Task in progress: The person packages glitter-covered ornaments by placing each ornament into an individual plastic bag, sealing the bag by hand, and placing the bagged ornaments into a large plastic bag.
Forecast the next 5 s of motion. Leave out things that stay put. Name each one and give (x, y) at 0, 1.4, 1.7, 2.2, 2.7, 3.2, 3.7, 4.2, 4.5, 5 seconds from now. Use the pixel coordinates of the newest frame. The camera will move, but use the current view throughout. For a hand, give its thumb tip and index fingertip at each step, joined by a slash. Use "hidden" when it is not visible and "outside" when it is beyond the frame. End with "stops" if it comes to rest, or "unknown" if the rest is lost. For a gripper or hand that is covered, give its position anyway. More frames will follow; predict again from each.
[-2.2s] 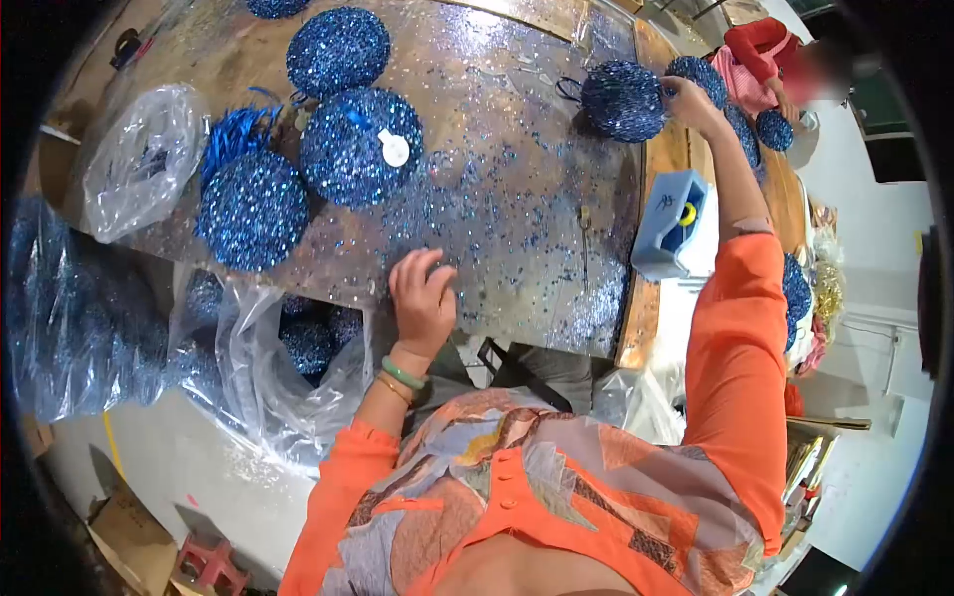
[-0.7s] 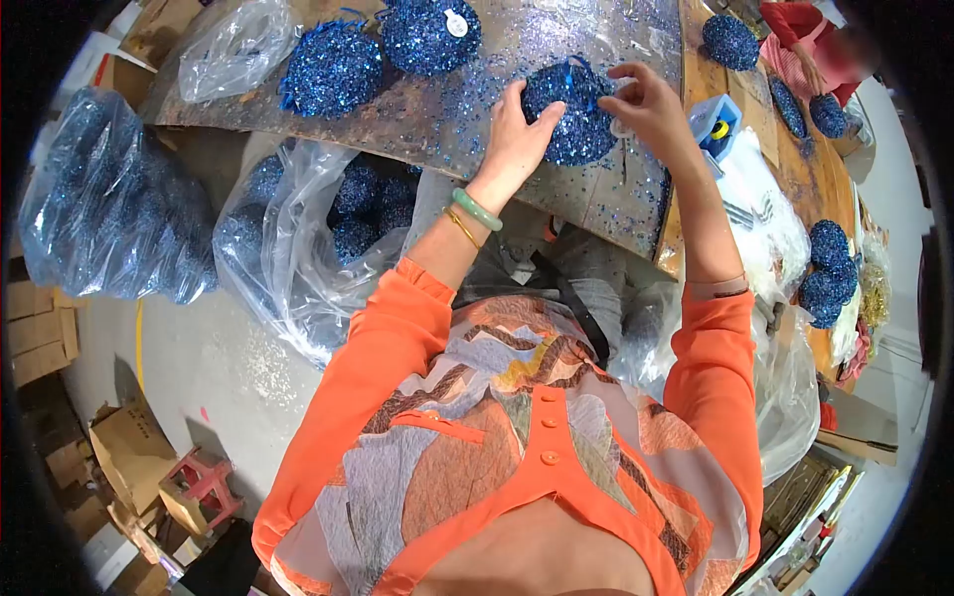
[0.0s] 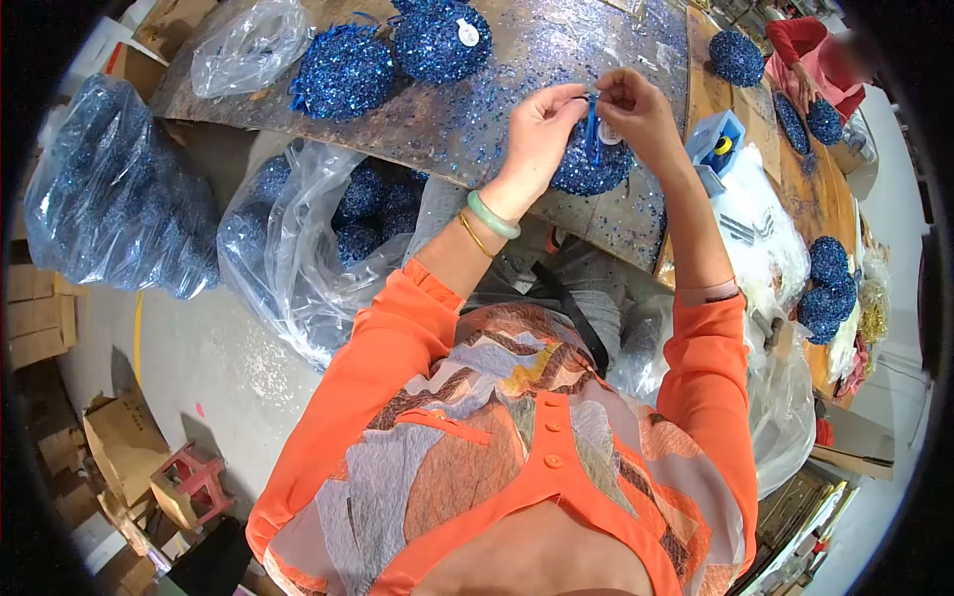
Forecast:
blue glitter ball ornament: (590, 149) (594, 152) (595, 153) (594, 156) (593, 157) (599, 162) (598, 162) (594, 152) (585, 147) (581, 80)
small white round tag: (608, 131) (600, 140) (600, 139) (607, 154) (610, 155) (608, 156) (609, 154) (610, 140) (589, 153) (585, 78)
left hand: (583, 106)/(585, 95) (567, 102)/(572, 104) (582, 111)/(581, 102) (597, 124)/(603, 119) (595, 126)/(595, 113) (594, 119)/(590, 109) (599, 120)/(594, 111) (594, 121)/(586, 103) (547, 153)/(535, 118) (562, 96)/(530, 67)
right hand: (595, 103)/(599, 86) (627, 124)/(622, 122) (624, 121)/(616, 111) (613, 124)/(611, 116) (610, 132)/(608, 125) (610, 131)/(610, 124) (608, 129)/(608, 122) (617, 122)/(617, 106) (613, 195)/(647, 147) (611, 95)/(627, 63)

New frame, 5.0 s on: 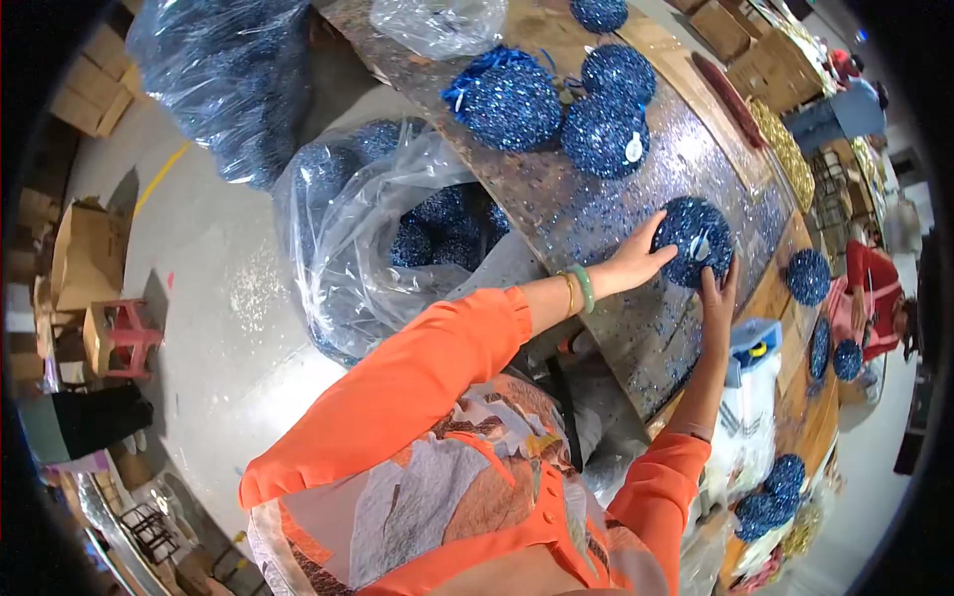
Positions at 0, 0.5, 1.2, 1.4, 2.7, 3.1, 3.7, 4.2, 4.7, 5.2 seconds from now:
blue glitter ball ornament: (690, 241) (685, 244) (679, 252) (682, 238) (677, 194) stops
small clear plastic bag: hidden hidden hidden hidden hidden (744, 436) (743, 416) (741, 417) (760, 444) (670, 392)
small white round tag: (701, 250) (655, 227) (648, 278) (644, 228) (643, 187) stops
left hand: (673, 252)/(663, 210) (583, 283)/(590, 249) (420, 295)/(421, 282) (417, 298)/(417, 285) (449, 283)/(456, 272) (497, 289)/(506, 281) (523, 301)/(532, 293) (518, 297)/(528, 290) (608, 346)/(620, 340) (694, 369)/(700, 365)
right hand: (705, 269)/(731, 249) (711, 300)/(740, 290) (674, 310)/(704, 293) (671, 296)/(706, 278) (726, 338)/(736, 327) (716, 413)/(726, 420) (717, 410)/(723, 416) (749, 418)/(746, 423) (803, 450)/(798, 451) (702, 374)/(707, 381)

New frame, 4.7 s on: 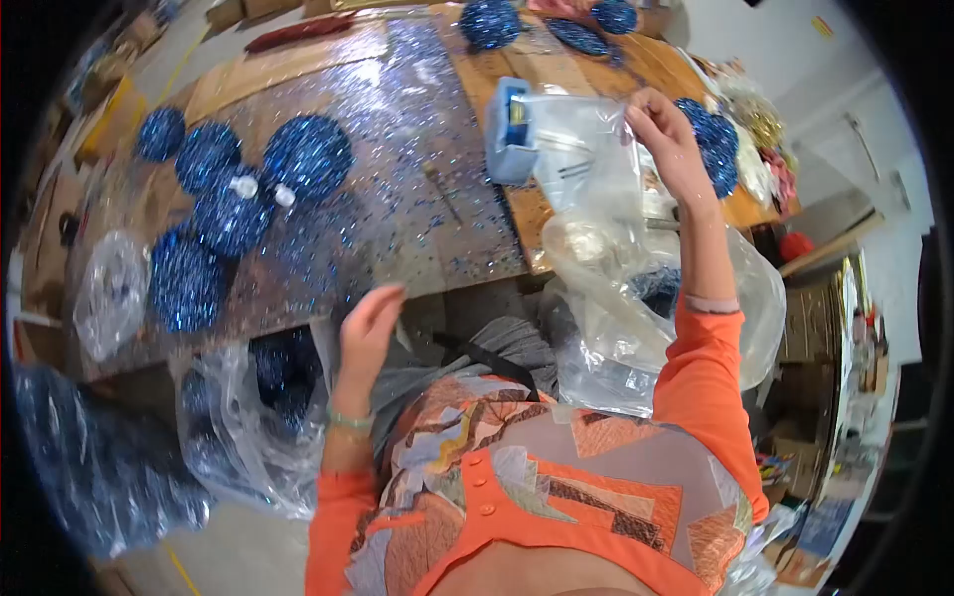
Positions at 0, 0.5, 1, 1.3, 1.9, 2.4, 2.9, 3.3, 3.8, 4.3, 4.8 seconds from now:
small clear plastic bag: (587, 167) (450, 274) (357, 279) (345, 287) (357, 288) (408, 259) (412, 252) (342, 237) (295, 300) (276, 303) (296, 306)
blue glitter ball ornament: (718, 171) (718, 171) (718, 171) (718, 171) (710, 168) (708, 161) (687, 121) (687, 140) stops
left hand: (396, 307)/(399, 289) (420, 248)/(439, 224) (336, 275)/(327, 279) (313, 264)/(322, 264) (288, 282)/(309, 250) (350, 240)/(359, 235) (357, 241)/(361, 241) (243, 223)/(257, 217) (157, 325)/(164, 265) (159, 338)/(156, 277) (214, 387)/(226, 362)
right hand: (627, 111)/(625, 117) (447, 227)/(461, 222) (421, 253)/(419, 234) (455, 211)/(450, 189) (719, 152)/(734, 157) (710, 162)/(723, 167) (687, 124)/(693, 123) (616, 121)/(609, 111) (414, 301)/(405, 299) (346, 297)/(335, 300) (379, 223)/(370, 224)

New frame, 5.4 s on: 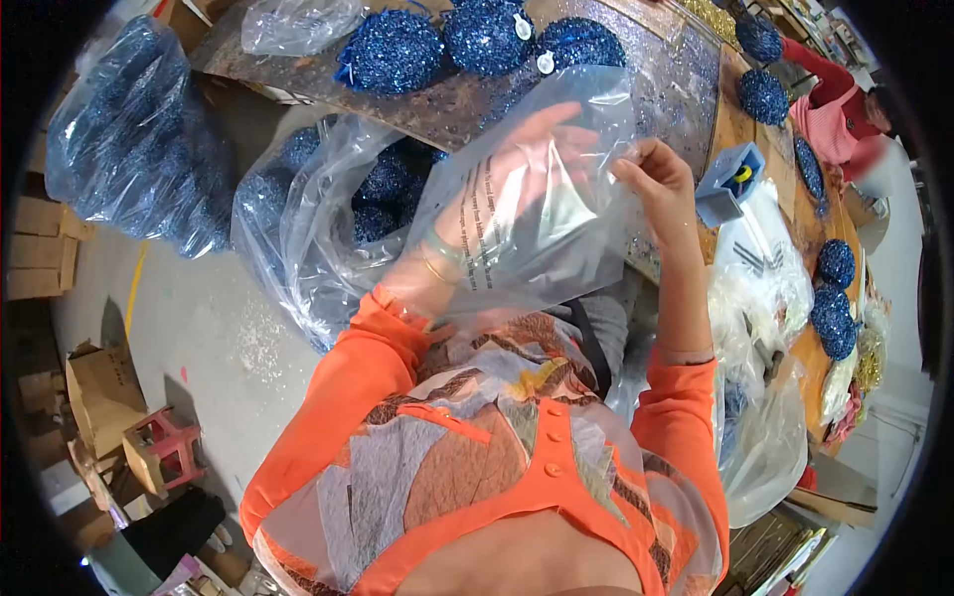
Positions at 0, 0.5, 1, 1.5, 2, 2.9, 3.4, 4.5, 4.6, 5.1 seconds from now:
blue glitter ball ornament: (394, 52) (394, 52) (394, 52) (394, 52) (394, 52) (401, 43) (498, 109) (540, 108) (549, 107) (550, 115)
small clear plastic bag: (522, 201) (492, 218) (578, 195) (565, 186) (479, 208) (403, 109) (496, 155) (528, 160) (538, 162) (546, 161)
left hand: (551, 140)/(578, 113) (565, 153)/(568, 149) (517, 163)/(517, 163) (560, 176)/(567, 160) (401, 151)/(425, 161) (358, 36)/(358, 40) (438, 107)/(437, 109) (490, 78)/(484, 83) (499, 68)/(493, 72) (506, 76)/(494, 79)
right hand: (618, 160)/(622, 156) (588, 157)/(582, 161) (672, 110)/(664, 110) (586, 130)/(578, 131) (527, 121)/(528, 122) (429, 47)/(435, 46) (547, 130)/(547, 129) (590, 96)/(589, 94) stops

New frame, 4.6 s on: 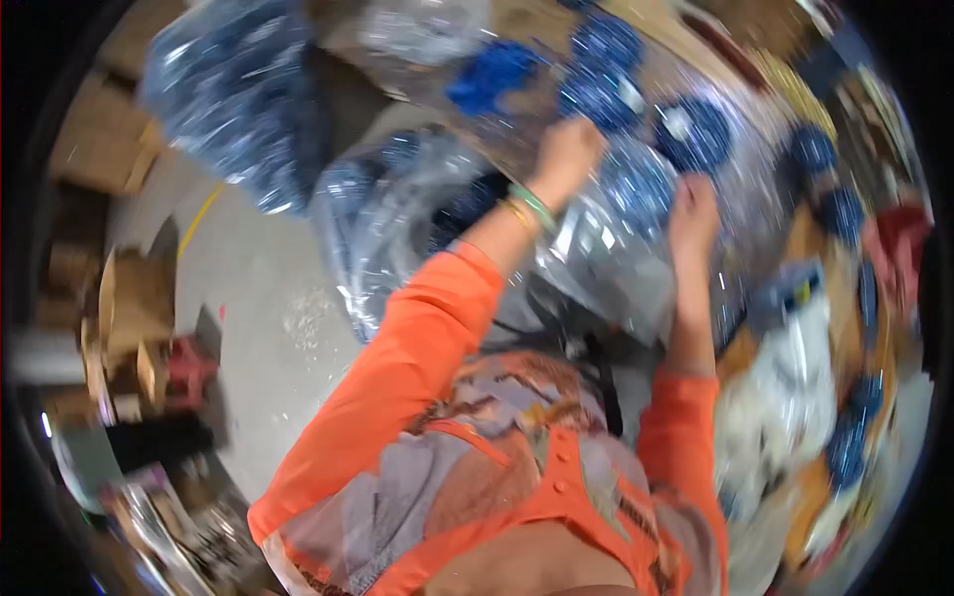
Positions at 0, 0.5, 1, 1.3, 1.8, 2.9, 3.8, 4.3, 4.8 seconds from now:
blue glitter ball ornament: (638, 186) (638, 192) (641, 206) (638, 229) (644, 239) (666, 214) (674, 272) (665, 298) (693, 322)
small clear plastic bag: (614, 238) (622, 237) (624, 251) (616, 269) (623, 268) (651, 212) (681, 263) (674, 282) (693, 305)
left hand: (601, 137)/(594, 139) (606, 145)/(594, 144) (605, 154)/(600, 159) (607, 173)/(604, 173) (614, 176)/(611, 174) (655, 156)/(652, 154) (672, 259)/(689, 238) (655, 250)/(657, 231) (636, 262)/(689, 233)
right hand: (684, 183)/(683, 182) (681, 182)/(683, 184) (691, 192)/(683, 191) (700, 213)/(694, 213) (708, 234)/(703, 235) (748, 244)/(749, 246) (727, 256)/(724, 236) (720, 325)/(727, 310) (736, 302)/(752, 296)

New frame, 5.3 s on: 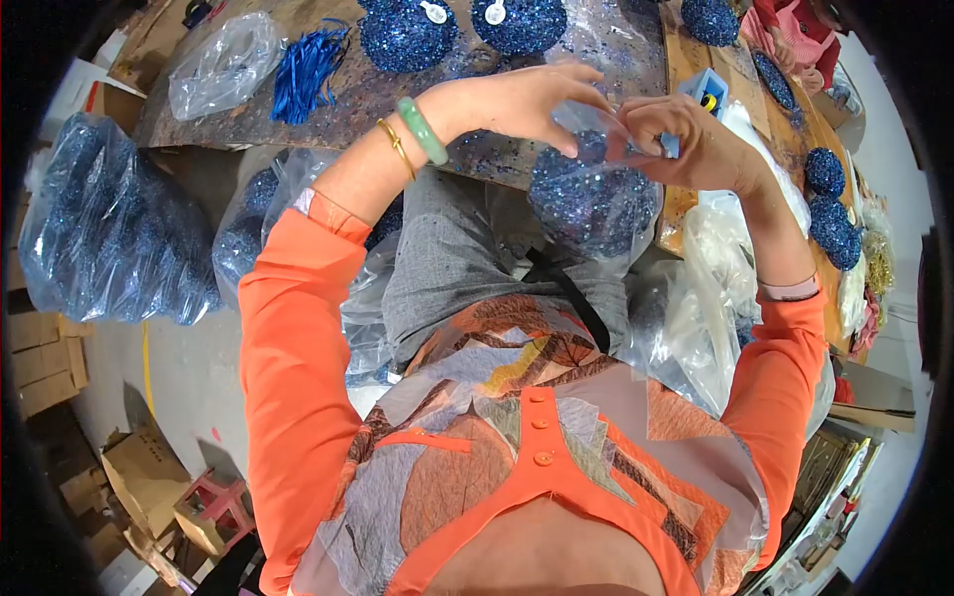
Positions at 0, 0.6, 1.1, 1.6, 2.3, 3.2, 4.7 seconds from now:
blue glitter ball ornament: (590, 191) (542, 130) (546, 129) (544, 126) (544, 129) (534, 137) (541, 120)
small clear plastic bag: (593, 179) (552, 114) (547, 114) (545, 111) (545, 117) (530, 128) (551, 108)
left hand: (568, 146)/(605, 101) (483, 87)/(481, 76) (516, 82)/(514, 74) (501, 78)/(498, 65) (566, 54)/(573, 45) (539, 81)/(543, 74) (529, 78)/(519, 77)
right hand: (636, 161)/(666, 145) (646, 134)/(647, 121) (620, 121)/(608, 90) (592, 118)/(590, 104) (595, 119)/(599, 108) (558, 91)/(558, 84) (710, 124)/(705, 136)

